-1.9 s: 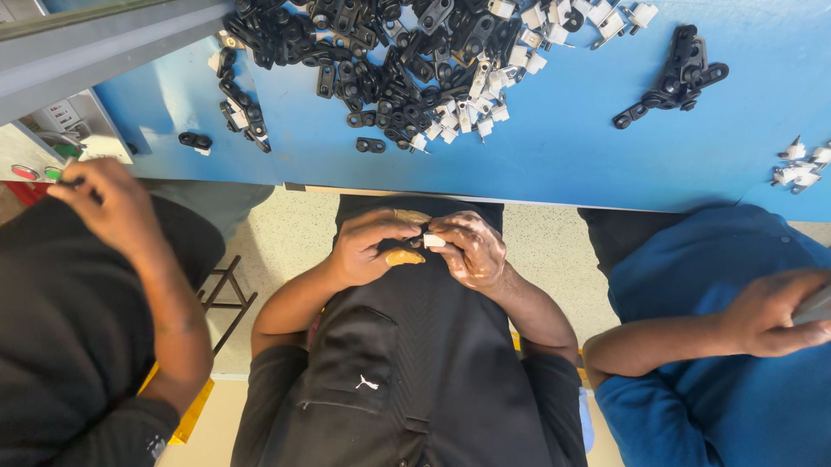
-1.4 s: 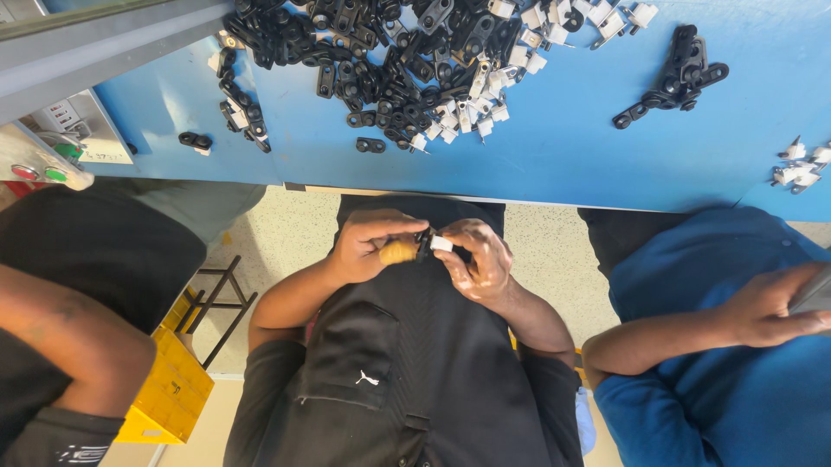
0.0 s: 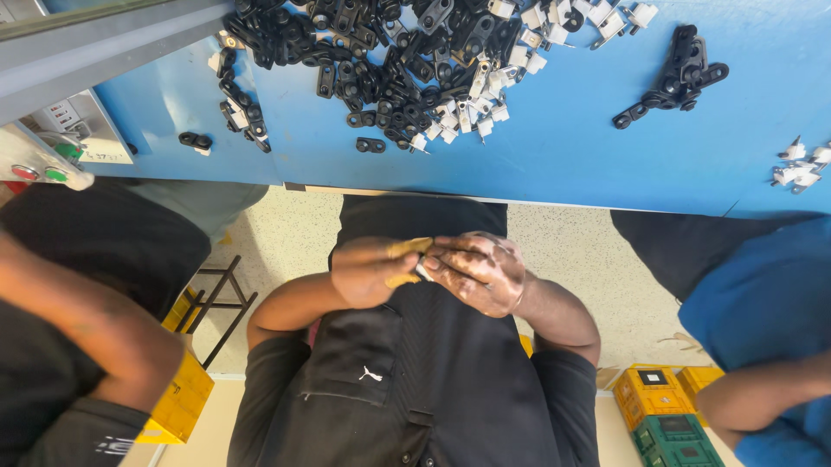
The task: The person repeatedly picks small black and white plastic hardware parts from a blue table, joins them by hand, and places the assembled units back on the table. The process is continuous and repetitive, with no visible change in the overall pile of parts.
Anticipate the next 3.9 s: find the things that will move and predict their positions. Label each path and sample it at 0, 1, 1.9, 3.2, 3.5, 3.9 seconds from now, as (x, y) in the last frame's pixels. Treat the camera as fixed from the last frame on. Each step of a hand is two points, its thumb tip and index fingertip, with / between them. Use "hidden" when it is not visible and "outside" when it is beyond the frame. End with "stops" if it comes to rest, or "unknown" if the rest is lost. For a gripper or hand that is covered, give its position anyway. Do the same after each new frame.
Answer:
black plastic plate: (421, 263) (454, 281) (425, 276) (417, 231) (398, 236) hidden
white plastic clip with metal strip: (425, 271) (472, 295) (429, 298) (419, 246) (407, 251) hidden
left hand: (415, 270)/(419, 256) (440, 295)/(432, 269) (418, 300)/(401, 280) (402, 238)/(398, 218) (392, 239)/(388, 213) (251, 129)/(235, 123)
right hand: (425, 264)/(438, 263) (451, 299)/(467, 284) (414, 303)/(448, 295) (403, 254)/(429, 234) (389, 264)/(405, 235) (431, 162)/(443, 146)

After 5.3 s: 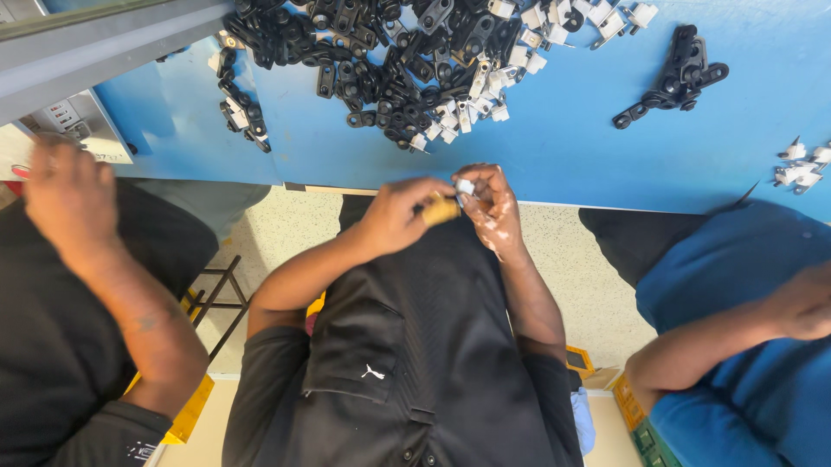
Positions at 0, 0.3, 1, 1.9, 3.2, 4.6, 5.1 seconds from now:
black plastic plate: (449, 204) (444, 225) (415, 209) (434, 202) (402, 194) (441, 247) (456, 246)
white plastic clip with metal strip: (465, 187) (462, 212) (476, 199) (461, 219) (470, 208) (449, 260) (466, 257)
left hand: (438, 208)/(448, 190) (426, 238)/(444, 216) (407, 206)/(419, 187) (415, 204)/(425, 185) (398, 210)/(399, 191) (430, 255)/(443, 229) (430, 258)/(443, 237)
right hand: (458, 196)/(465, 177) (452, 220)/(460, 202) (469, 200)/(475, 186) (456, 225)/(468, 212) (467, 216)/(480, 202) (449, 272)/(471, 260) (793, 228)/(795, 210)

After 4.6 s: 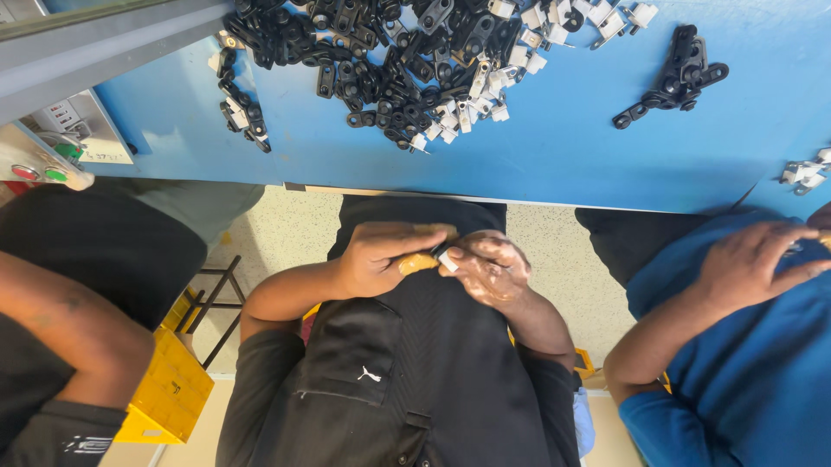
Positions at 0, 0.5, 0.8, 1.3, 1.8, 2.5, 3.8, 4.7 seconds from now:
black plastic plate: (440, 249) (456, 248) (454, 268) (454, 254) (463, 241) (442, 251) (410, 254) (361, 237)
white plastic clip with metal strip: (448, 262) (465, 259) (468, 278) (469, 275) (474, 261) (452, 267) (415, 268) (352, 241)
left hand: (430, 257)/(442, 231) (430, 261)/(442, 240) (435, 269)/(438, 253) (437, 279)/(433, 248) (439, 271)/(436, 253) (441, 253)/(431, 239) (395, 266)/(387, 251) (328, 243)/(347, 230)
right hand: (448, 274)/(470, 262) (793, 229)/(795, 211) (704, 250)/(695, 234) (446, 274)/(458, 258) (461, 251)/(481, 252) (438, 265)/(458, 257) (403, 277)/(423, 260) (360, 247)/(372, 234)

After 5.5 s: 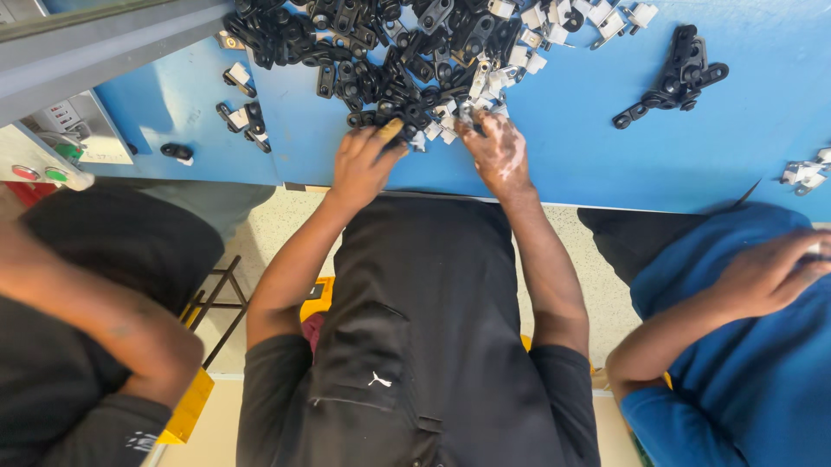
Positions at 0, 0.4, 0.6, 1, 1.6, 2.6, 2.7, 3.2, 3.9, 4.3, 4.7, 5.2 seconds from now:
black plastic plate: (401, 136) (400, 199) (412, 230) (422, 262) (451, 264) (444, 265) (443, 261) (436, 276) (389, 274) (368, 250) (292, 184) hidden
white plastic clip with metal strip: (465, 121) (452, 257) (446, 246) (432, 260) (457, 278) (449, 284) (449, 284) (432, 296) (392, 289) (377, 266) (296, 191) hidden
left hand: (394, 159)/(402, 145) (385, 194)/(399, 182) (403, 223)/(415, 210) (420, 256)/(430, 249) (437, 281)/(439, 253) (426, 288)/(419, 270) (430, 281)/(422, 256) (425, 286)/(415, 275) (384, 289)/(369, 269) (358, 254)/(368, 237) (277, 181)/(282, 176) (374, 135)/(368, 115)
right hand: (468, 136)/(460, 126) (456, 264)/(443, 248) (443, 250)/(448, 235) (434, 269)/(442, 267) (438, 290)/(462, 276) (438, 281)/(453, 270) (439, 276)/(453, 272) (430, 289)/(448, 287) (390, 284)/(417, 288) (372, 273)/(386, 256) (441, 184)/(451, 167) (451, 143)/(449, 128)

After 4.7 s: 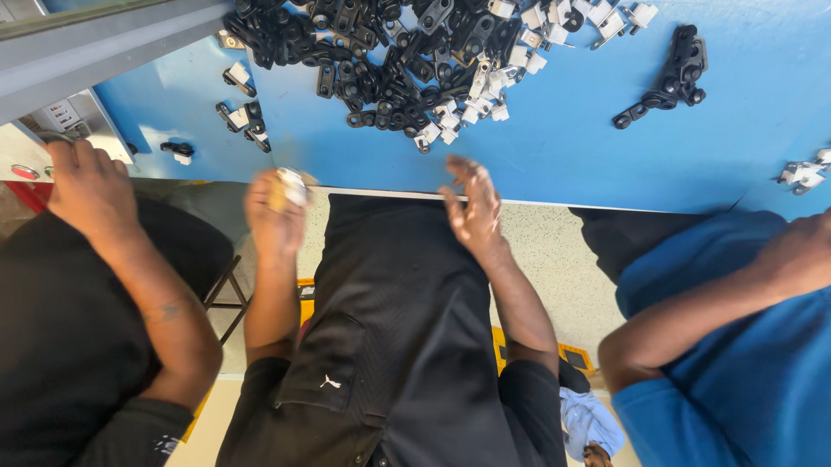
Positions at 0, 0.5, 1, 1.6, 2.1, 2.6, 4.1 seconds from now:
black plastic plate: (361, 119) (357, 124) (398, 201) (409, 254) (415, 274) (415, 271) (392, 267)
white plastic clip with metal strip: (449, 135) (448, 138) (444, 251) (419, 249) (422, 287) (430, 273) (406, 279)
left hand: (276, 182)/(281, 177) (373, 136)/(367, 116) (385, 200)/(399, 182) (411, 248)/(417, 238) (406, 286)/(410, 262) (403, 270)/(407, 247) (383, 275)/(375, 260)
right hand: (440, 186)/(450, 168) (450, 144)/(448, 129) (449, 261)/(445, 238) (498, 193)/(509, 181) (421, 279)/(433, 269) (416, 278)/(440, 264) (398, 273)/(422, 269)

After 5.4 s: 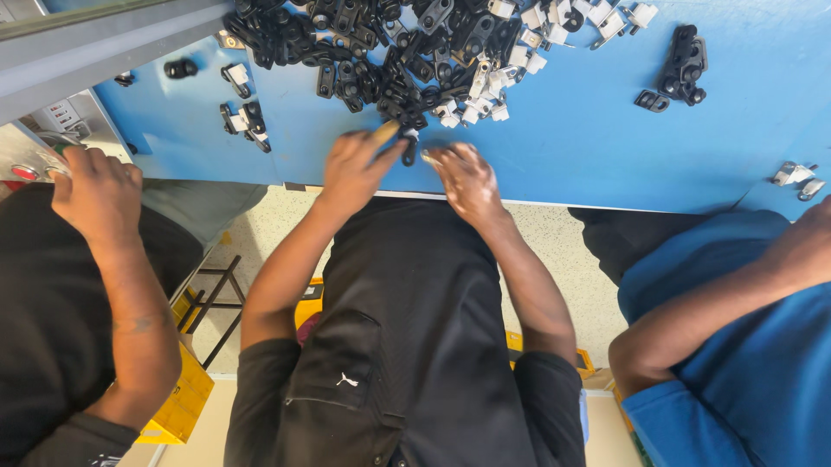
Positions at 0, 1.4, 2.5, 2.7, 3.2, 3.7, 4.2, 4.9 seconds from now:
black plastic plate: (410, 150) (394, 254) (410, 280) (412, 279) (409, 284) (403, 273) (400, 280) (229, 123)
white plastic clip with metal strip: (427, 157) (408, 254) (424, 294) (425, 286) (431, 304) (414, 296) (406, 302) (240, 122)
left hand: (383, 156)/(394, 141) (389, 243)/(403, 233) (413, 297)/(411, 256) (410, 290)/(400, 270) (395, 303)/(382, 276) (396, 290)/(377, 263) (387, 296)/(377, 282) (260, 152)/(241, 143)
right hand: (439, 165)/(429, 152) (447, 226)/(451, 221) (423, 292)/(429, 277) (422, 296)/(428, 265) (407, 311)/(413, 286) (400, 299)/(415, 290) (392, 311)/(423, 292) (421, 157)/(440, 128)

